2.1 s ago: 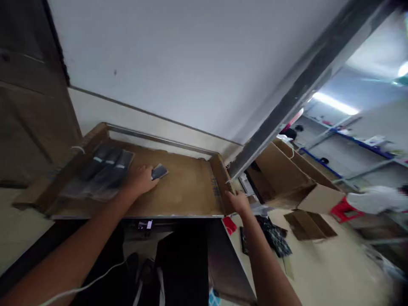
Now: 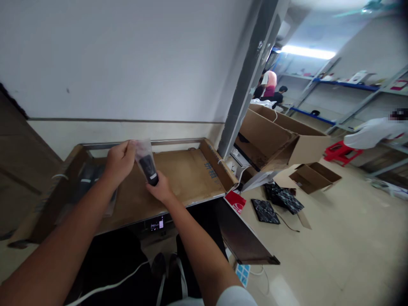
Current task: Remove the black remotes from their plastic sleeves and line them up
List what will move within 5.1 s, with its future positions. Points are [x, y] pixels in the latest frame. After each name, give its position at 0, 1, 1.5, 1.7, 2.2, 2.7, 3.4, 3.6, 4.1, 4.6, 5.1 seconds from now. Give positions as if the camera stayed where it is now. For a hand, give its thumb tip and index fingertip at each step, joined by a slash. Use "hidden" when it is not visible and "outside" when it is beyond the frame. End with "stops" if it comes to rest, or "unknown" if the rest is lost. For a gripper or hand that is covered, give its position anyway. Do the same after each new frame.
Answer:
black remote: [149, 169] [151, 171] [175, 167] [184, 159] [197, 160] [203, 161] [207, 166] stops
clear plastic sleeve: [146, 159] [139, 156] [140, 151] [162, 177] [165, 190] [165, 190] [165, 191] [165, 189] [161, 187] [158, 186] [162, 187]
left hand: [136, 143]/[139, 151] [141, 132]/[133, 141] [106, 136]/[109, 145] [136, 162]/[135, 171] [143, 177]/[142, 185] [143, 177]/[142, 185] [144, 174]/[143, 181] [145, 171]/[144, 177] [140, 170]/[137, 171] [147, 172]/[145, 174] [145, 170]/[143, 172]
right hand: [146, 184]/[150, 177] [150, 180]/[154, 172] [171, 171]/[174, 166] [181, 170]/[185, 164] [197, 169]/[202, 161] [206, 168]/[205, 164] [183, 169]/[180, 175] [176, 177]/[176, 179] [182, 178]/[181, 178] [164, 189]/[171, 175] [171, 200]/[176, 185]

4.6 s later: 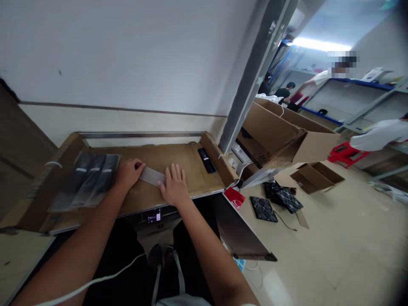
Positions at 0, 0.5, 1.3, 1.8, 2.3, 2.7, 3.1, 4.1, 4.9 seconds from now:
clear plastic sleeve: [156, 178] [160, 180] [171, 158] stops
black remote: [107, 172] [107, 172] [107, 172] [120, 169] [150, 179] [165, 171] [165, 174] [169, 166] [171, 166]
clear plastic sleeve: [104, 180] [104, 180] [104, 180] [114, 182] [150, 186] [167, 175] [166, 175] [168, 165] [168, 157]
left hand: [145, 165]/[143, 167] [143, 162]/[142, 164] [144, 164]/[146, 164] [134, 163]/[124, 158] [156, 159]/[151, 160] [157, 151]/[156, 155] [159, 152]/[153, 160] [168, 145]/[158, 149] [175, 138]/[163, 143]
right hand: [161, 182]/[169, 168] [169, 193]/[174, 179] [183, 165]/[180, 167] [182, 164]/[181, 172] [164, 174]/[168, 178] [164, 174]/[167, 174] [162, 180]/[167, 176] [166, 179]/[169, 176] [165, 179]/[169, 174]

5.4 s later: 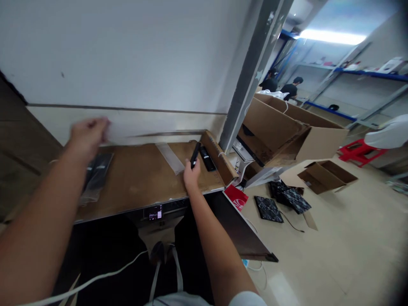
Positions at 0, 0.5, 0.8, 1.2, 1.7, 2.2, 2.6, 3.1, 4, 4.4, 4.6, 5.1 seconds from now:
clear plastic sleeve: [140, 133] [151, 177] [151, 177] [151, 178] [151, 178] [151, 178] [151, 177] [143, 174] [167, 160] [165, 159] [162, 157] [163, 161]
left hand: [107, 119]/[107, 126] [129, 157]/[129, 160] [130, 159]/[130, 161] [129, 159]/[130, 161] [129, 158]/[129, 161] [129, 159]/[129, 161] [130, 158]/[130, 161] [129, 157]/[129, 163] stops
right hand: [188, 160]/[190, 157] [189, 160]/[196, 150] [194, 160]/[197, 156] [197, 159]/[196, 158] [197, 160]/[201, 157] [197, 160]/[199, 156] [190, 158]/[186, 159] [150, 168]/[157, 177] [185, 162]/[184, 166] [182, 162]/[181, 160] [179, 161]/[177, 160] [183, 169]/[182, 170]

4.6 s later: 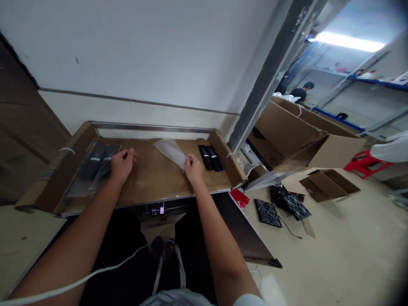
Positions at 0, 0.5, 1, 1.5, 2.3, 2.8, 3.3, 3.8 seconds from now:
black remote: [106, 162] [106, 162] [106, 162] [106, 162] [125, 165] [130, 169] [132, 169] [135, 168]
clear plastic sleeve: [102, 170] [102, 170] [102, 170] [102, 170] [121, 175] [127, 177] [129, 177] [133, 177]
left hand: [132, 150]/[136, 156] [134, 151]/[137, 157] [154, 161]/[153, 162] [160, 154]/[161, 154] [138, 160]/[123, 161] [138, 148]/[131, 147] [133, 153]/[135, 152] [134, 147]/[135, 145]
right hand: [188, 159]/[185, 157] [191, 167]/[189, 168] [181, 173]/[182, 180] [181, 172]/[181, 178] [186, 170]/[186, 178] [186, 170]/[186, 178] [187, 170]/[186, 178] [188, 170]/[190, 180]

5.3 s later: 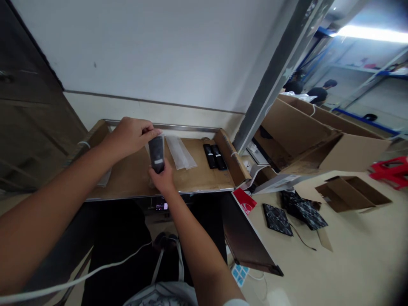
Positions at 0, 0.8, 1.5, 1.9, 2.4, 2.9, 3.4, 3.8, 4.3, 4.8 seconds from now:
black remote: [157, 155] [154, 161] [189, 156] [210, 150] [200, 151] [200, 151] [200, 153] stops
clear plastic sleeve: [156, 153] [149, 148] [131, 126] [158, 174] [158, 174] [157, 174] [158, 173] [158, 173] [156, 175] [147, 169]
left hand: [161, 132]/[152, 139] [162, 128]/[148, 134] [109, 118]/[107, 128] [143, 151]/[141, 156] [141, 150]/[140, 155] [141, 150]/[139, 156] [140, 149]/[139, 156] [139, 149]/[138, 155] [142, 149]/[140, 155] [146, 153]/[143, 157]
right hand: [149, 167]/[155, 167] [147, 167]/[154, 166] [179, 160]/[187, 155] [206, 157]/[213, 150] [200, 155]/[204, 152] [200, 156]/[204, 154] [203, 166]/[201, 163] [203, 167]/[198, 166] [176, 166]/[174, 161] [141, 180]/[150, 164]

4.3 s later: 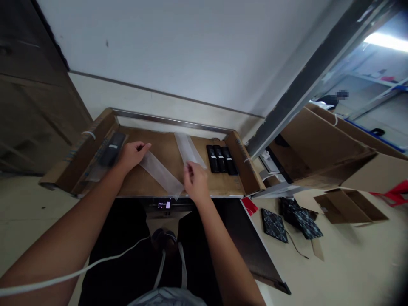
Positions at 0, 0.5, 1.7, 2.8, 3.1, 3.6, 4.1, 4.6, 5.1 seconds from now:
clear plastic sleeve: [163, 174] [154, 167] [172, 156] [188, 152] stops
black remote in plastic sleeve: [111, 151] [111, 151] [111, 151] [111, 151] [117, 157] [127, 166] [125, 165] [127, 167] [130, 164]
left hand: [150, 145]/[147, 151] [153, 149]/[149, 153] [147, 139]/[145, 147] [146, 140]/[144, 147] [132, 138]/[122, 128] [144, 148]/[133, 137] [146, 146]/[130, 136] [145, 153]/[136, 146] [146, 155]/[142, 146]
right hand: [187, 169]/[184, 163] [147, 179]/[157, 162] [181, 172]/[180, 182] unknown

